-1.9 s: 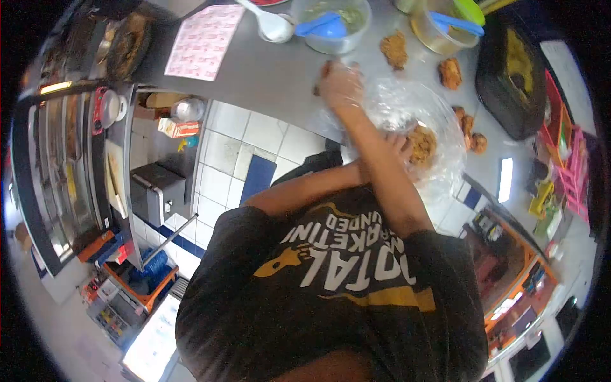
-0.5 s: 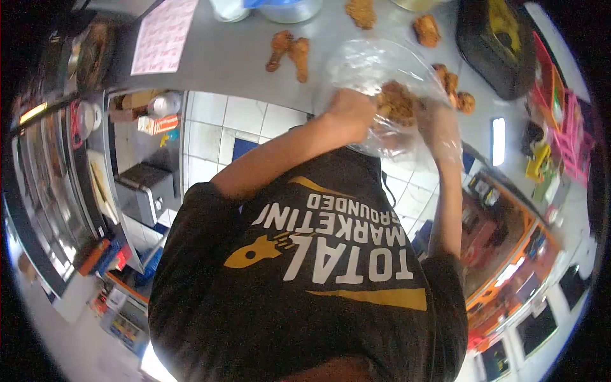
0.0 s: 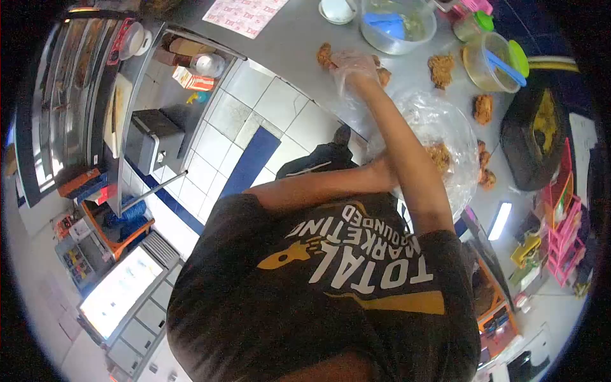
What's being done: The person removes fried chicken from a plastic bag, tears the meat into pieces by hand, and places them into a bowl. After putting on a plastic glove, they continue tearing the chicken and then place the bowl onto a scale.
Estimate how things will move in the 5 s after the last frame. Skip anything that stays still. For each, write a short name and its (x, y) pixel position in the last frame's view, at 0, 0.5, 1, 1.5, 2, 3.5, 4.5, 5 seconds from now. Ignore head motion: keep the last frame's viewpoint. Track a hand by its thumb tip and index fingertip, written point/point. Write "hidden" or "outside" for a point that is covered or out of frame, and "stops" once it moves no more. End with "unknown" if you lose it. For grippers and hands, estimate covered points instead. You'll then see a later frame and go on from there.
clear plastic bag of fried chicken: (430, 153) (426, 149) (425, 151) (424, 149) (429, 156) (442, 145) stops
large fried chicken piece: hidden hidden hidden hidden hidden hidden (441, 146) (465, 184)
left hand: (417, 173)/(422, 158) (402, 158)/(402, 141) (385, 155)/(409, 123) (387, 148)/(410, 121) (404, 144)/(412, 126) (415, 138)/(443, 114) (398, 164)/(425, 127) (396, 167)/(426, 124)
right hand: (333, 63)/(343, 66) (437, 167)/(444, 162) (425, 164)/(429, 151) (426, 160)/(428, 148) (372, 77)/(370, 64) (439, 177)/(458, 168) (421, 159)/(436, 154) (476, 203)/(474, 179)

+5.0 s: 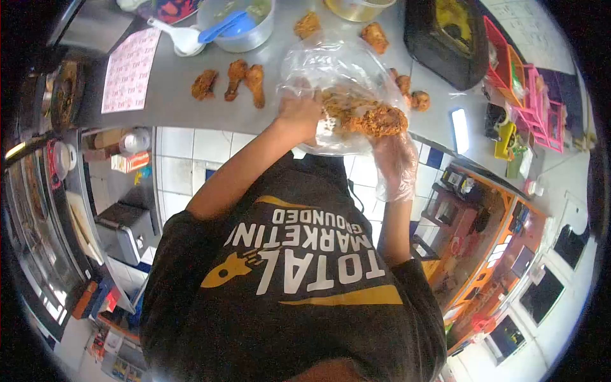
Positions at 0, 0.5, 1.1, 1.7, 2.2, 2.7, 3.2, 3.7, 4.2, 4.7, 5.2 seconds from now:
clear plastic bag of fried chicken: (340, 97) (337, 94) (345, 100) (345, 102) (355, 98) (354, 99) (351, 101) stops
large fried chicken piece: (378, 120) (387, 123) (261, 84) (273, 77) stops
left hand: (309, 145)/(317, 89) (312, 147)/(319, 92) (341, 132)/(343, 114) (340, 144)/(342, 115) (333, 90)/(347, 61) (325, 105)/(343, 73) (331, 124)/(338, 99) (331, 106)/(339, 94) (332, 114)/(343, 104) (331, 89)/(337, 81) (346, 102)/(340, 97)
right hand: (402, 132)/(388, 110) (411, 122)/(390, 103) (269, 60)/(258, 66) (282, 83)/(284, 76) (386, 109)/(390, 104) (365, 113)/(378, 99) (367, 134)/(380, 114) (366, 129)/(373, 119) (358, 130)/(365, 119) (358, 123)/(355, 110) (370, 122)/(372, 107)

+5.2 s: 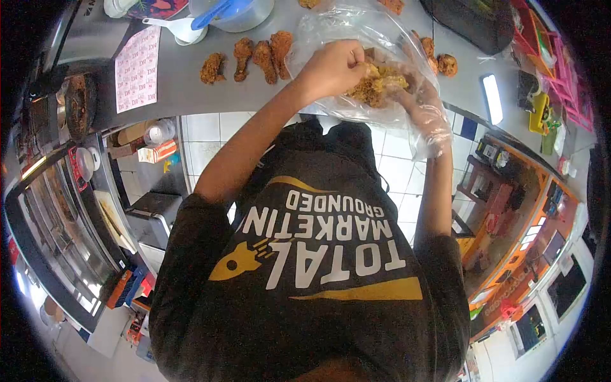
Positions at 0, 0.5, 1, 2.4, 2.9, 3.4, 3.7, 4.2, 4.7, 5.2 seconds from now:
clear plastic bag of fried chicken: (365, 67) (352, 52) (372, 76) (372, 74) (371, 76) (368, 78) (369, 78) (366, 74) stops
yellowish fried chicken skin strip: (386, 78) (397, 66) outside hidden hidden hidden hidden hidden hidden hidden
left hand: (362, 69)/(355, 63) (374, 73)/(372, 65) (369, 86)/(366, 53) (341, 86)/(352, 61) (330, 80)/(342, 67) (324, 105)/(331, 73) (323, 101)/(331, 68) (319, 94)/(327, 69) (321, 86)/(329, 68) (337, 81)/(345, 71)
right hand: (391, 88)/(393, 72) (397, 85)/(398, 62) outside (392, 97)/(400, 74) (374, 96)/(371, 86) (382, 97)/(382, 86) (350, 96)/(349, 84) (349, 86)/(354, 74) (364, 81)/(371, 73) (374, 94)/(385, 86)

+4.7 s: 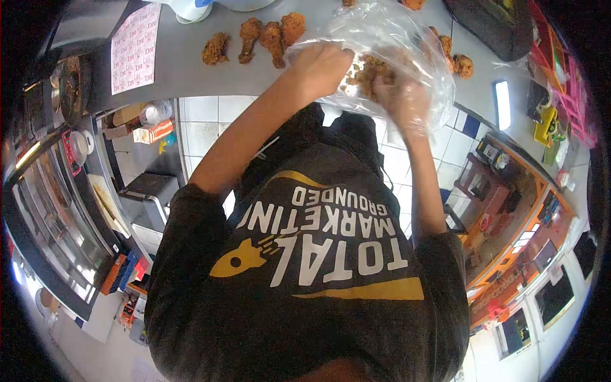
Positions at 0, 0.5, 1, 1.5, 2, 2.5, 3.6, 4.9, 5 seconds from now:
clear plastic bag of fried chicken: (380, 65) (384, 65) (379, 64) (375, 67) (379, 57) (404, 60) (367, 59) (399, 70) (400, 71)
translucent plastic bowl: (77, 145) (77, 145) (77, 145) (77, 145) (75, 152) (62, 154) (89, 95) (334, 78) (334, 75)
left hand: (333, 75)/(343, 57) (351, 71)/(360, 61) (355, 73)/(358, 68) (231, 62)/(227, 58) (82, 157)/(87, 151) (70, 156)/(69, 156) (94, 129)/(104, 127) (308, 103)/(318, 110) (309, 101)/(319, 108)
right hand: (380, 75)/(388, 67) (387, 87)/(398, 80) (376, 77)/(380, 60) (365, 72)/(369, 62) (378, 66)/(394, 79) (407, 76)/(414, 83) (389, 82)/(394, 84) (397, 90)/(418, 63) (399, 98)/(418, 72)

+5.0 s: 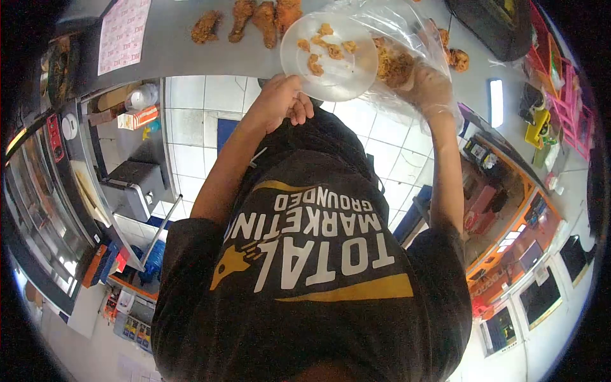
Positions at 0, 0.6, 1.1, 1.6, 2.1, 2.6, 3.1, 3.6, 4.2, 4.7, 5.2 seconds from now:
translucent plastic bowl: (328, 55) (314, 58) (313, 67) (319, 62) (322, 61) (322, 62) (319, 65) (327, 72) (325, 73) (323, 70) (321, 60)
left hand: (300, 81)/(310, 89) (281, 84)/(292, 83) (281, 97)/(293, 103) (292, 89)/(303, 89) (293, 89)/(303, 92) (294, 89)/(303, 92) (288, 93)/(300, 98) (294, 102)/(307, 101) (293, 103)/(304, 104) (291, 101)/(303, 104) (289, 93)/(300, 92)
right hand: (394, 85)/(414, 60) (387, 53)/(392, 40) (370, 62)/(368, 50) (387, 49)/(391, 41) (385, 40)/(391, 34) (394, 42)/(396, 38) (393, 44)/(399, 34) (350, 83)/(357, 73) (365, 80)/(366, 68) (410, 96)/(419, 90) (383, 82)/(393, 73)

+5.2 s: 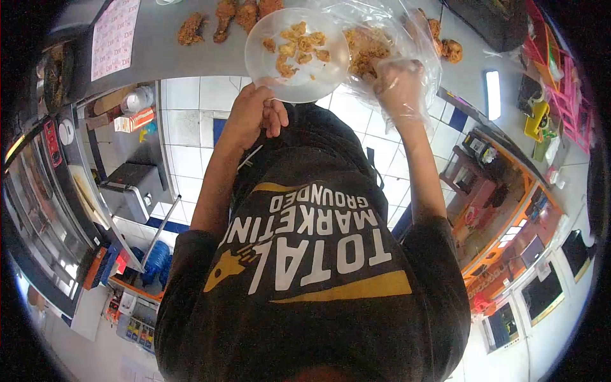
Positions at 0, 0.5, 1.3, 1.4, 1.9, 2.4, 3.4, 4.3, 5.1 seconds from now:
clear plastic bag of fried chicken: (382, 53) (376, 47) (376, 47) (376, 47) (376, 47) (376, 47) (376, 47) (376, 47) (365, 47)
translucent plastic bowl: (297, 55) (307, 56) (307, 56) (306, 57) (307, 57) (308, 57) (286, 60) (305, 62) (258, 58)
left hand: (269, 90)/(282, 89) (280, 90)/(292, 94) (281, 89)/(293, 90) (281, 90)/(293, 91) (281, 89)/(293, 92) (281, 89)/(293, 92) (257, 93)/(273, 87) (275, 94)/(288, 94) (232, 96)/(253, 88)
right hand: (369, 75)/(380, 65) (361, 34)/(363, 29) (383, 39)/(390, 33) (385, 39)/(392, 34) (383, 75)/(391, 72) (379, 76)/(390, 71) (396, 48)/(401, 31) (396, 66)/(402, 61) (362, 54)/(369, 37)

